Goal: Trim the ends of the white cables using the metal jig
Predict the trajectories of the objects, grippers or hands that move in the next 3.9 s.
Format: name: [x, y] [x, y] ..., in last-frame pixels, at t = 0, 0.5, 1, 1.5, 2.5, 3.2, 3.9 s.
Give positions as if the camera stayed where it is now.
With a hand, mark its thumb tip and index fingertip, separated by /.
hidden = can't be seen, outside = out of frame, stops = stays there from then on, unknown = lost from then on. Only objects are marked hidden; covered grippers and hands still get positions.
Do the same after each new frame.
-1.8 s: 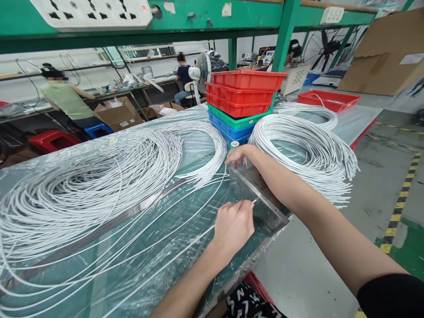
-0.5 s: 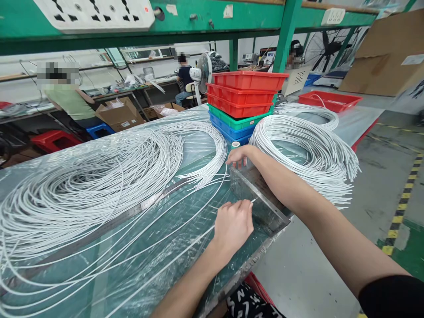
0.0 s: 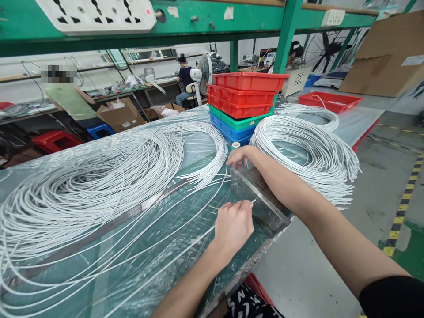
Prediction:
white cable: [167, 265] [167, 265] [167, 266] [167, 266] [146, 265] [105, 290] [156, 194]
left hand: [248, 206]/[248, 215] [248, 206]/[249, 214] [248, 205]/[248, 214] [248, 205]/[248, 214] [249, 207]/[249, 216] [206, 163]/[210, 166] [125, 212]/[132, 223]
right hand: [223, 168]/[228, 166] [223, 168]/[228, 166] [224, 168]/[229, 166] [223, 169]/[228, 166] [223, 170]/[229, 167] [203, 154]/[216, 165] [219, 142]/[229, 145]

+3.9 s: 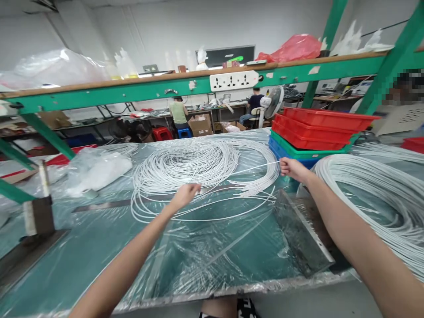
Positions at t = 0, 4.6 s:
left hand: [201, 183]/[200, 193] [291, 219]/[289, 227]
right hand: [276, 160]/[284, 164] [272, 184]/[279, 186]

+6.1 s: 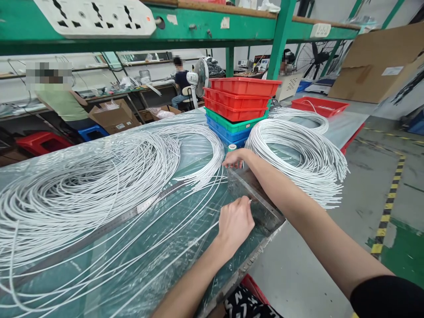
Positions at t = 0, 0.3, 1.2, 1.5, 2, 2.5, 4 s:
white cable: [171, 261] [171, 262] [171, 262] [171, 263] [170, 263] [169, 265] [127, 274]
left hand: [246, 203]/[247, 210] [246, 203]/[247, 210] [247, 203]/[248, 210] [247, 204]/[247, 211] [247, 203]/[247, 211] [247, 204]/[247, 211] [213, 170]/[216, 172]
right hand: [220, 168]/[226, 169] [222, 167]/[226, 168] [219, 167]/[226, 168] [219, 168]/[226, 169] [220, 168]/[226, 169] [218, 169]/[226, 169] [203, 157]/[211, 166]

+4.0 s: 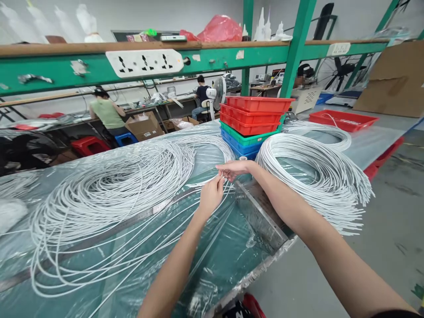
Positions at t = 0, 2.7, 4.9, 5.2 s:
white cable: [142, 262] [117, 283] hidden hidden
left hand: [223, 179]/[225, 181] [70, 284]/[81, 276] outside [184, 297]/[189, 273]
right hand: [214, 166]/[221, 175] [235, 179]/[240, 178] [236, 180]/[239, 181] [233, 180]/[236, 181]

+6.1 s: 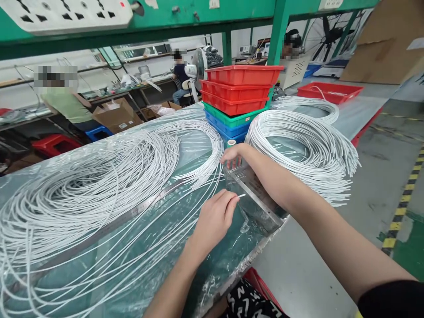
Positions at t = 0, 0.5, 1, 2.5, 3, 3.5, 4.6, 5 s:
white cable: [156, 269] [160, 274] [158, 277] [150, 284] [151, 284] [147, 283] [148, 287] [148, 287]
left hand: [236, 199]/[238, 204] [245, 207]/[244, 213] [246, 207]/[246, 213] [244, 208]/[244, 217] [245, 208]/[244, 219] [240, 204]/[241, 210] [242, 209]/[244, 217] [242, 209]/[245, 216]

